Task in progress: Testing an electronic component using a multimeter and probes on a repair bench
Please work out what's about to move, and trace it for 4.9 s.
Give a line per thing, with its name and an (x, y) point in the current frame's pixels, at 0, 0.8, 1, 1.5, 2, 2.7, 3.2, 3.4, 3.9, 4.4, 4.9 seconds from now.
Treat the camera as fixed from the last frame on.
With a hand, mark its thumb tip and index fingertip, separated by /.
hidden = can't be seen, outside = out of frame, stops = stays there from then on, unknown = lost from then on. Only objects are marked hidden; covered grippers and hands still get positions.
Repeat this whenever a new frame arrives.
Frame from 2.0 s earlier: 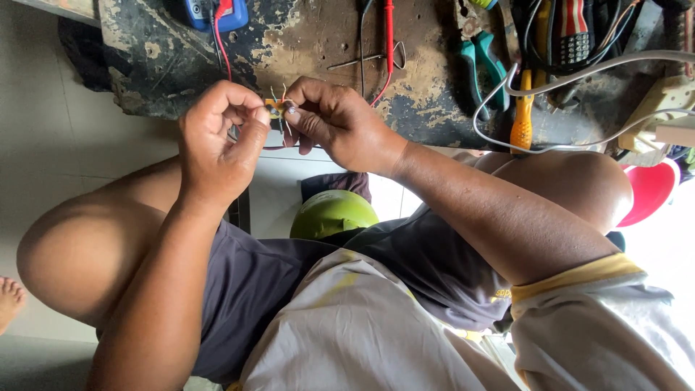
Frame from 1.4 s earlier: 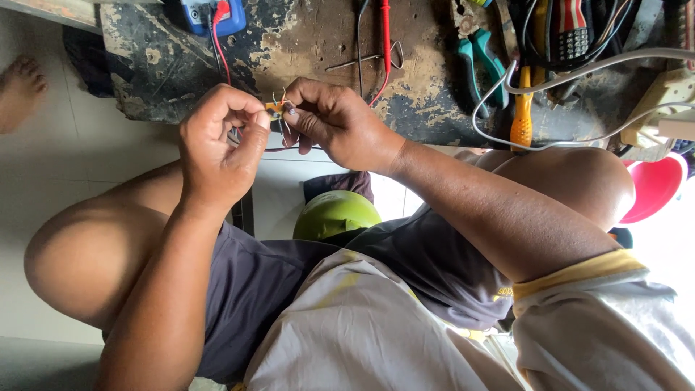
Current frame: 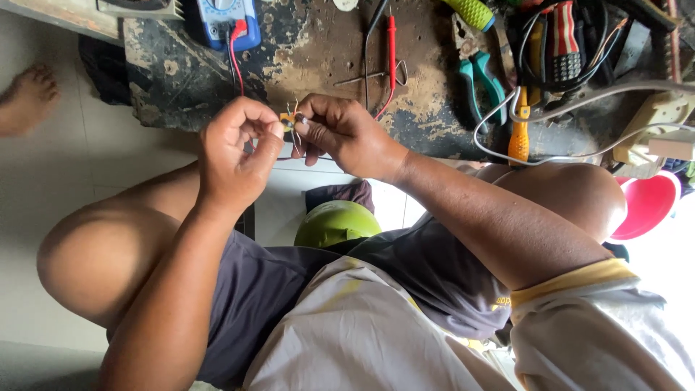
small circuit board with wires: (289, 119) (289, 118) (288, 118) (290, 111) (292, 111) (295, 115) (294, 118) (295, 113) (301, 110) (306, 106) (312, 103)
left hand: (277, 126)/(274, 125) (276, 125)/(275, 125) (275, 125)/(275, 125) (285, 120)/(280, 114) (285, 121)/(282, 116) (291, 125)/(287, 121) (286, 122)/(286, 127) (292, 121)/(288, 128) (302, 111)/(297, 113) (303, 114)/(299, 107) (265, 94)/(263, 84)
right hand: (296, 126)/(295, 136) (297, 124)/(295, 133) (297, 123)/(295, 131) (301, 120)/(297, 127) (300, 119)/(297, 119) (301, 122)/(299, 120) (301, 122)/(300, 126) (304, 122)/(300, 125) (306, 110)/(305, 110) (321, 102)/(318, 99) (316, 100)/(315, 95)

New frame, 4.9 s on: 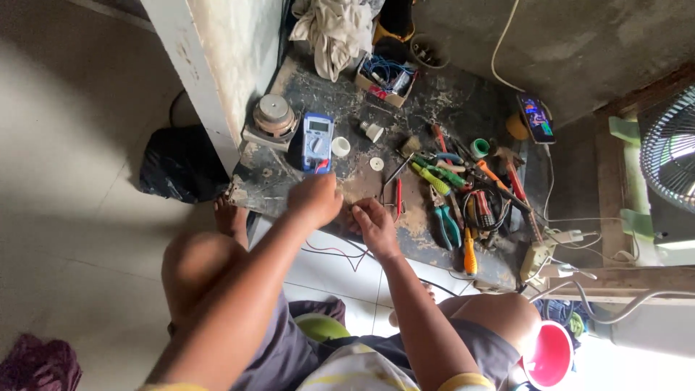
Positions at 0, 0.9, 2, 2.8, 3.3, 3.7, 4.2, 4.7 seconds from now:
white plastic bulb housing cup: (340, 147) (340, 147) (340, 147) (340, 147) (340, 147) (340, 147) (349, 145) (359, 144)
left hand: (338, 195)/(331, 192) (317, 145)/(312, 143) (317, 143)/(318, 142) (320, 145)/(310, 146) (333, 150)/(314, 152) (322, 159)/(309, 129) (340, 150)/(343, 144) (354, 155)/(362, 133)
right hand: (354, 208)/(352, 207) (352, 211)/(351, 208) (352, 212)/(351, 209) (353, 212)/(352, 209) (353, 213)/(351, 209) (352, 212)/(351, 208) (355, 209)/(354, 207) (361, 196)/(365, 187)

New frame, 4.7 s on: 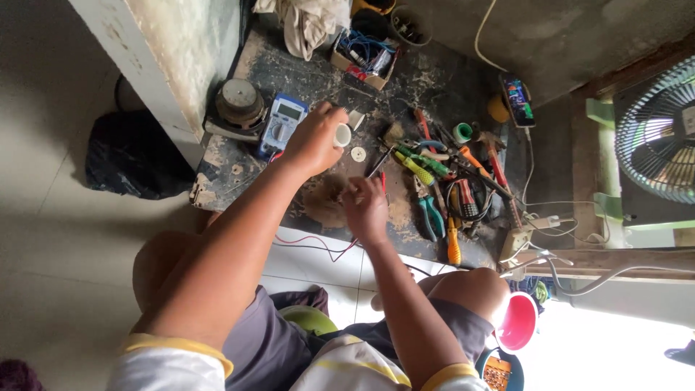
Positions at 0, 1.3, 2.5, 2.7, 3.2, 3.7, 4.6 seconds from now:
round white LED disc: (357, 154) hidden (363, 161) (374, 155) (381, 149) (390, 145) (371, 150)
white plastic bulb housing cup: (341, 136) (368, 155) hidden hidden hidden (363, 140) (349, 152)
white bulb base with metal screw cap: (355, 119) (355, 119) (361, 117) (355, 121) (352, 129) (367, 142) (354, 153)
left hand: (336, 148)/(344, 124) (361, 170)/(373, 144) (363, 122)/(359, 109) (350, 127)/(354, 112) (351, 132)/(353, 115) (364, 150)/(373, 138) (359, 163)/(368, 143)
right hand: (345, 191)/(348, 182) (380, 167)/(376, 158) (364, 167)/(364, 155) (375, 164)/(371, 144) (386, 153)/(381, 135) (395, 148)/(394, 130) (378, 155)/(378, 142)

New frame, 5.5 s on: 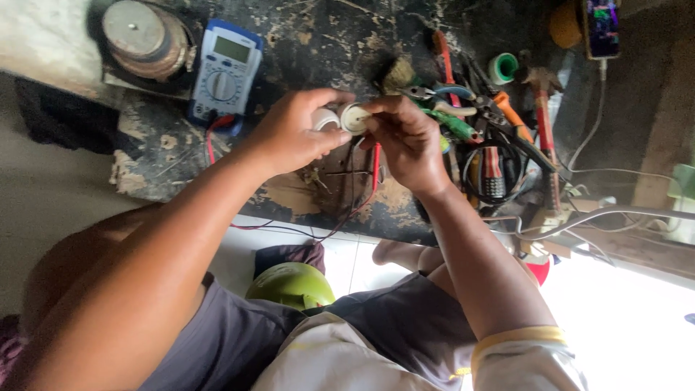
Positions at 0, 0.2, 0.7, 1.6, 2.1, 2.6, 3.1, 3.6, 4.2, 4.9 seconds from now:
white bulb base with metal screw cap: (342, 113) (344, 114) (347, 112) hidden hidden hidden (354, 110) (353, 109) (354, 112) (318, 104)
left hand: (345, 136)/(350, 103) (337, 136)/(344, 101) (348, 124)/(353, 100) (356, 122)/(353, 104) (360, 111)/(355, 102) (361, 120)/(356, 105) (368, 117)/(362, 107) (354, 124)/(353, 96) (354, 129)/(352, 97) (303, 123)/(310, 92)
right hand: (369, 120)/(364, 107) (371, 121)/(366, 109) (366, 123)/(363, 103) (367, 117)/(366, 110) (365, 122)/(364, 101) (366, 121)/(371, 113) (368, 121)/(375, 116) (376, 120)/(380, 116) (374, 116)/(376, 98) (373, 116)/(372, 102)

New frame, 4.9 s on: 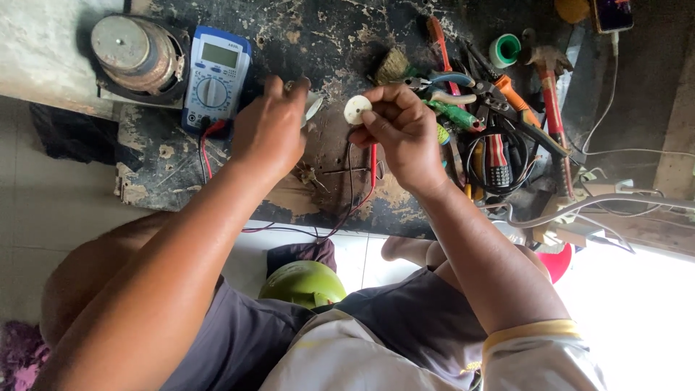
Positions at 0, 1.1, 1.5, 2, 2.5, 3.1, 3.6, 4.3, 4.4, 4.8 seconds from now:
round white LED disc: (357, 110) (363, 106) (364, 109) (360, 113) (356, 116) (356, 116) (360, 128) (360, 112) (361, 111) (357, 118)
white bulb base with metal screw cap: (309, 104) (303, 93) stops
left hand: (298, 124)/(303, 92) (353, 111)/(351, 109) (352, 113)/(353, 116) (352, 117)/(346, 124) (345, 118)/(342, 124) (346, 116)/(351, 118) (347, 121)/(361, 114) (352, 116)/(346, 123) (353, 117)/(346, 124) (345, 116)/(342, 122)
right hand: (365, 113)/(364, 98) (373, 111)/(369, 100) (374, 111)/(369, 100) (369, 117)/(367, 107) (367, 118)/(365, 109) (359, 124)/(363, 121) (373, 131)/(380, 139) (367, 122)/(361, 130) stops

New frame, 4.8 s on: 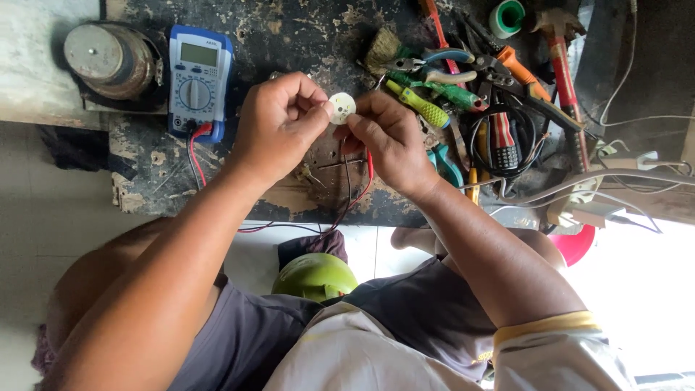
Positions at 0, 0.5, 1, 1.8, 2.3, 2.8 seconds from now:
round white LED disc: (341, 109) (327, 127) (298, 166) (275, 193) stops
red multimeter probe: (370, 162) (370, 162) (370, 162) (370, 162) (370, 162) (368, 147)
left hand: (330, 107)/(326, 114) (312, 120)/(318, 118) (260, 128)/(272, 121) (203, 251)/(202, 256) (264, 236)/(264, 243) (199, 90)/(208, 75)
right hand: (351, 117)/(349, 122) (326, 143)/(332, 114) (306, 178)/(300, 153) (343, 250)/(338, 249) (372, 160)/(380, 152) (378, 154)/(377, 144)

